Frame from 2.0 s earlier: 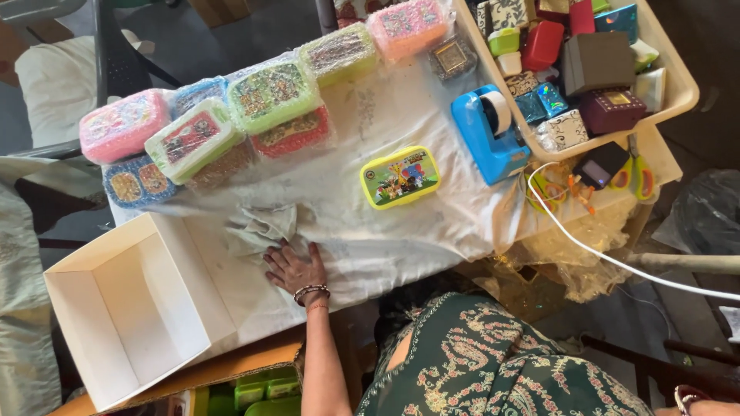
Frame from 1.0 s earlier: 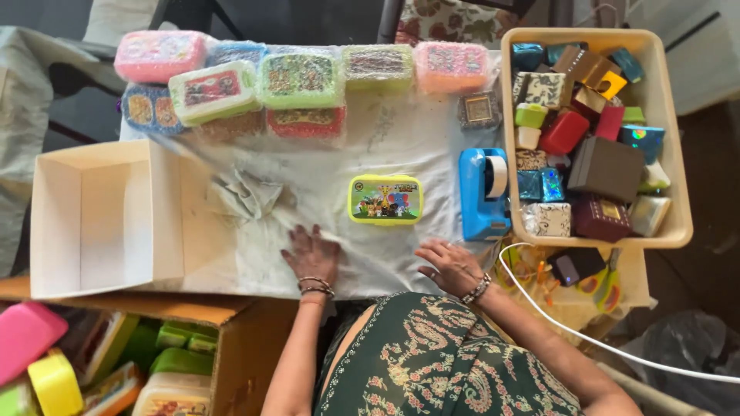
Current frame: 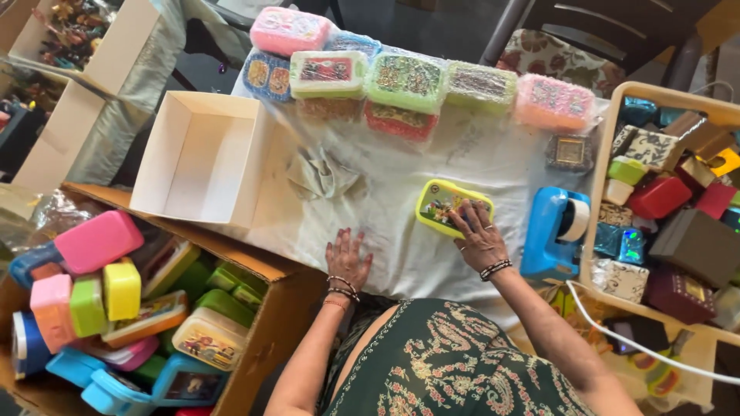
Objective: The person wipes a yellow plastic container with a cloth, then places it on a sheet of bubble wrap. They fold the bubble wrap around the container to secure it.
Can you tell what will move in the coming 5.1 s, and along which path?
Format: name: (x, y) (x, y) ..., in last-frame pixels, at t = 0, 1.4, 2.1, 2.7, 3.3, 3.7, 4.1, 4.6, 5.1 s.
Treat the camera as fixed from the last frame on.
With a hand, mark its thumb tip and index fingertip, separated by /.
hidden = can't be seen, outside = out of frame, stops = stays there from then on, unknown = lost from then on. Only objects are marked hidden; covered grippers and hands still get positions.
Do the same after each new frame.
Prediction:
yellow cartoon lunch box: (454, 209) (467, 235) stops
clear bubble wrap sheet: hidden hidden hidden hidden hidden hidden (575, 402) (546, 387) (493, 285)
left hand: (369, 255)/(360, 231) (423, 274)/(430, 252) (436, 282)/(449, 270) (440, 284)/(450, 276) (435, 284)/(443, 276) (430, 284)/(438, 275) (443, 283)/(451, 276) (501, 319)/(512, 304) (473, 289)/(474, 283)
right hand: (457, 241)/(450, 210) (558, 398)/(556, 399) (523, 392)/(549, 383) (580, 400)/(566, 402) (583, 378)/(596, 382) (497, 362)/(508, 357) (585, 398)/(586, 391) (570, 378)/(559, 374) (513, 325)/(529, 290)

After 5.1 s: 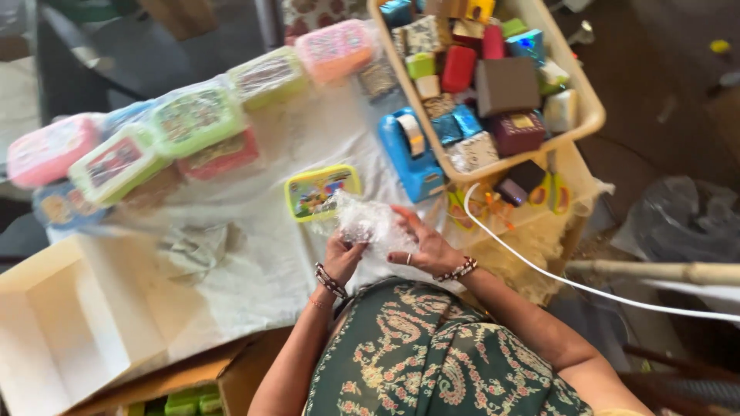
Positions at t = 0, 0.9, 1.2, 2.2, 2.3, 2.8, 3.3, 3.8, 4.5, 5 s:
clear bubble wrap sheet: (372, 225) (319, 253) (310, 249) (248, 268) (247, 283) (217, 283) (163, 290) (191, 289) (144, 356) (177, 293)
smaller clear bubble wrap piece: hidden hidden hidden hidden hidden (359, 278) (480, 300) hidden hidden hidden
left hand: (367, 240)/(367, 234) (276, 252)/(230, 226) (263, 261)/(266, 244) (308, 265)/(311, 256) (306, 257)/(320, 248) (241, 253)/(260, 240) (210, 255)/(215, 241) (230, 252)/(233, 241) (191, 297)/(192, 289) (214, 248)/(222, 239)
right hand: (397, 246)/(394, 209) (368, 193)/(360, 207) (357, 207)/(352, 194) (323, 241)/(325, 210) (300, 288)/(300, 242) (374, 267)/(370, 260) (503, 293)/(501, 289) (488, 264)/(494, 252) (431, 274)/(436, 259) (438, 271)/(445, 268)

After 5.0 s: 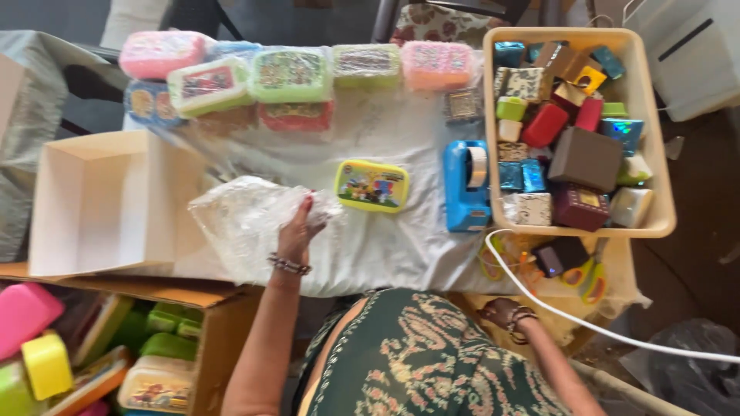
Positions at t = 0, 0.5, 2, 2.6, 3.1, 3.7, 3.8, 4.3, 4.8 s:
grey wiping cloth: (251, 195) (251, 195) (251, 195) (251, 195) (251, 195) (242, 184) (238, 188) (181, 187) (181, 187)
clear bubble wrap sheet: (260, 225) (307, 227) (284, 253) (283, 234) (295, 244) (349, 238) (358, 234) (347, 233) (331, 241)
left hand: (306, 201)/(313, 197) (358, 233)/(367, 221) (318, 236)/(331, 228) (334, 242)/(343, 231) (317, 230)/(317, 212) (255, 214)/(245, 196) (245, 214)/(241, 201) (236, 196)/(210, 170) (304, 210)/(302, 205)
right hand: (476, 311)/(482, 312) (359, 249)/(367, 210) (362, 225)/(352, 219) (351, 232)/(348, 224) (363, 231)/(357, 224) (413, 214)/(406, 197) (422, 216)/(414, 203) (400, 212)/(402, 205) (374, 232)/(370, 223)

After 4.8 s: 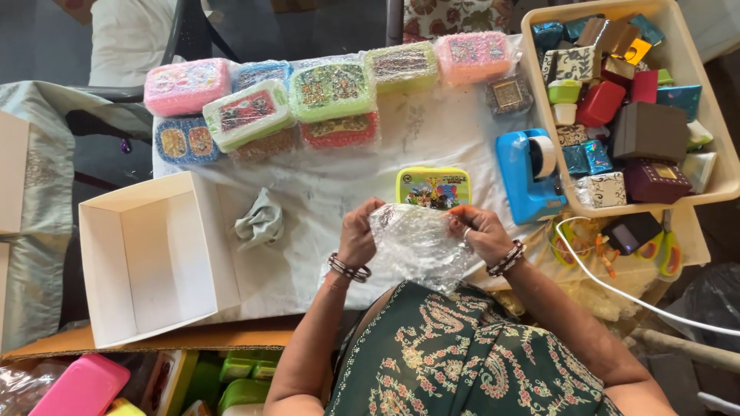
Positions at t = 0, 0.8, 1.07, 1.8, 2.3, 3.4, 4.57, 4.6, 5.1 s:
left hand: (393, 218)/(388, 212) (366, 218)/(367, 216) (375, 215)/(379, 218) (349, 208)/(355, 211) (352, 211)/(362, 209) (341, 221)/(343, 203) (367, 240)/(381, 221) (371, 240)/(382, 220) (392, 258)/(395, 248)
right hand: (453, 225)/(446, 217) (471, 208)/(464, 202) (468, 201)/(462, 210) (481, 206)/(475, 204) (481, 201)/(472, 199) (501, 203)/(496, 192) (493, 200)/(489, 193) (491, 202)/(486, 193) (480, 208)/(477, 201)

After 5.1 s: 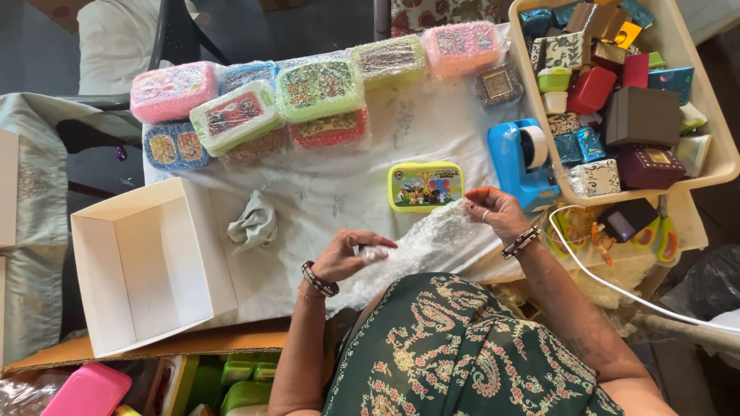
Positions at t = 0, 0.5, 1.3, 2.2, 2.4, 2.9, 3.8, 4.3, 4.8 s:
clear bubble wrap sheet: (416, 248) (411, 237) (392, 240) (407, 240) (417, 237) (411, 225) (405, 238) stops
left hand: (384, 258)/(387, 248) (358, 225)/(358, 200) (391, 228)/(390, 217) (407, 236)/(405, 231) (406, 248)/(402, 231) (374, 246)/(374, 233) (395, 231)/(397, 231) (392, 226)/(388, 234) (376, 226)/(376, 218)
right hand: (472, 204)/(469, 197) (480, 196)/(475, 203) (407, 233)/(401, 220) (423, 220)/(413, 213) (437, 206)/(429, 210) (461, 183)/(450, 186) (424, 224)/(423, 228) (423, 226)/(422, 229) (429, 224)/(424, 227)

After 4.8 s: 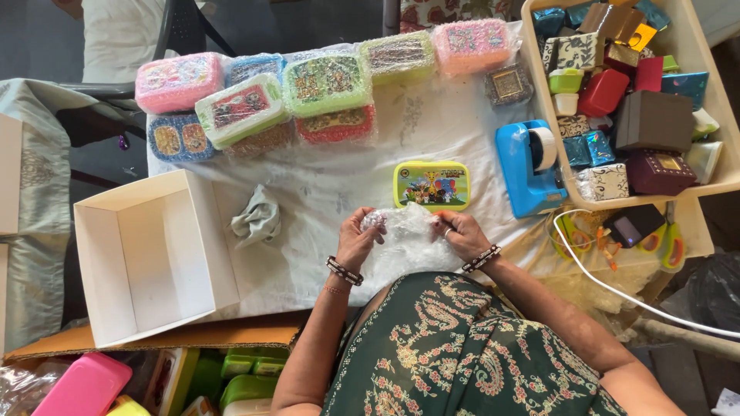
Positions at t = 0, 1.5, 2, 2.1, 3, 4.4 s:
yellow cartoon lunch box: (432, 186) (432, 186) (432, 180) (448, 148) (455, 133) (455, 133)
clear bubble wrap sheet: (407, 237) (406, 223) (385, 225) (382, 221) (396, 221) (386, 239)
left hand: (382, 224)/(382, 216) (391, 226)/(390, 216) (367, 220)/(368, 210) (369, 221)/(371, 211) (361, 207)/(369, 207) (349, 208)/(383, 203)
right hand: (435, 224)/(430, 227) (434, 204)/(433, 206) (434, 207)/(425, 171) (452, 180)/(454, 143) (440, 193)/(437, 185) (428, 222)/(394, 227)

